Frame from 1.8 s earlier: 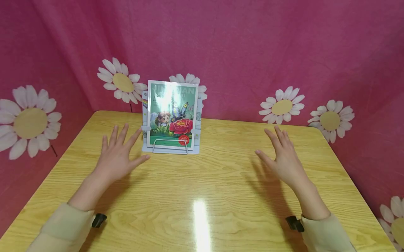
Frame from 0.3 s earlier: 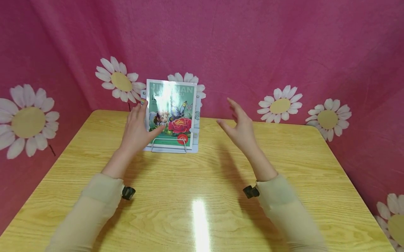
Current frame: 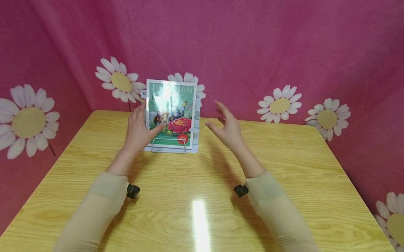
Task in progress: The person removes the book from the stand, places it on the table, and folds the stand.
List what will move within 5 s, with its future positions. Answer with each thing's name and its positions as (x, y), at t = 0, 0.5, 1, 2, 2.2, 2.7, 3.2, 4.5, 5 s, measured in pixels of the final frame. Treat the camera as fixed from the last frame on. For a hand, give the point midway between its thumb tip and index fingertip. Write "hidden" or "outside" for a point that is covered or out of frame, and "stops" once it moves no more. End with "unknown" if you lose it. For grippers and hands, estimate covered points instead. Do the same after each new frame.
green illustrated book: (170, 115) (170, 115) (170, 115) (171, 115) (170, 114) (171, 114) (171, 111) (170, 95) (172, 86)
left hand: (159, 113) (157, 112) (158, 115) (158, 115) (157, 116) (153, 114) (153, 112) (153, 97) (153, 88)
right hand: (213, 112) (198, 117) (196, 116) (196, 122) (196, 122) (197, 122) (196, 119) (197, 104) (200, 97)

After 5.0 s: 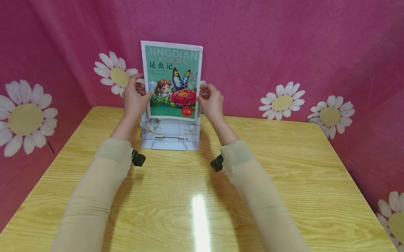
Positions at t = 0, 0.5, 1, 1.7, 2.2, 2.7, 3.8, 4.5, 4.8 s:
green illustrated book: (172, 83) (179, 74) (188, 70) (208, 77) (222, 91) (238, 106) (261, 130) (259, 142) (259, 143)
left hand: (153, 85) (156, 78) (163, 75) (178, 83) (192, 96) (209, 110) (234, 130) (235, 137) (235, 139)
right hand: (201, 94) (208, 88) (219, 84) (240, 91) (254, 101) (270, 111) (287, 129) (282, 137) (281, 138)

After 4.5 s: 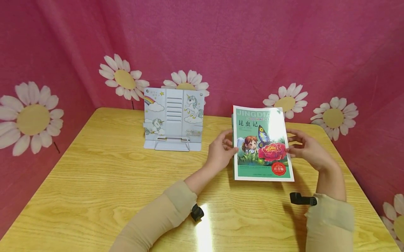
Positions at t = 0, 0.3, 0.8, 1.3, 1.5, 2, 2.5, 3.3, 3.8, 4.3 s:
green illustrated book: (261, 143) (261, 144) (260, 150) (258, 151) stops
left hand: (237, 138) (237, 140) (238, 143) (238, 144) (237, 144) (237, 145) (236, 147) (234, 148) stops
right hand: (284, 138) (283, 139) (281, 144) (277, 147) (276, 147) (276, 147) (275, 148) (274, 149) (275, 148) (272, 138)

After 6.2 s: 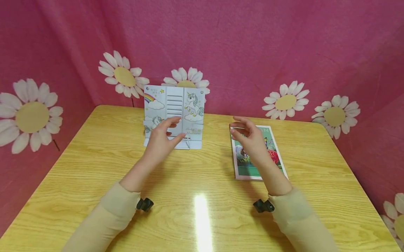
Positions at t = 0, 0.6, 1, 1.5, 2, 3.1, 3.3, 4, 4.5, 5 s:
left hand: (187, 126) (166, 119) (156, 117) (153, 116) (153, 111) (152, 106) (152, 106) (153, 109) (155, 112) (156, 115)
right hand: (232, 124) (214, 127) (207, 126) (206, 124) (203, 122) (204, 119) (204, 119) (206, 118) stops

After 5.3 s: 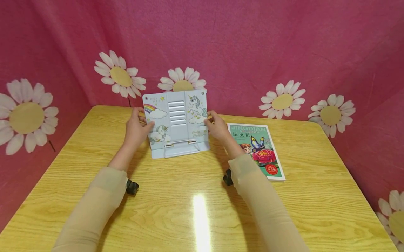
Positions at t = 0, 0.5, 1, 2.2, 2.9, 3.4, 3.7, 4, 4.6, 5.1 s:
pale blue unicorn book stand: (178, 124) (179, 125) (182, 127) (187, 131) stops
left hand: (154, 117) (156, 120) (159, 124) (165, 131) (161, 122) (159, 114) (161, 113) (161, 113) (162, 115) (163, 117)
right hand: (207, 119) (208, 119) (210, 119) (213, 118) (212, 121) (203, 126) (199, 130) stops

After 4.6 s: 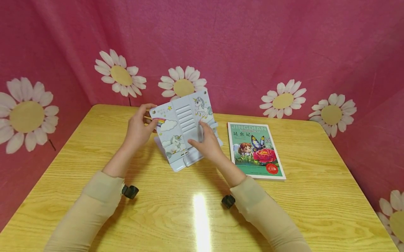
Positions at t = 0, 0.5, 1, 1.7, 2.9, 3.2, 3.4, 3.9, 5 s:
left hand: (162, 114) (163, 116) (164, 119) (166, 121) (168, 128) (170, 129) (171, 130) (172, 132) (178, 136)

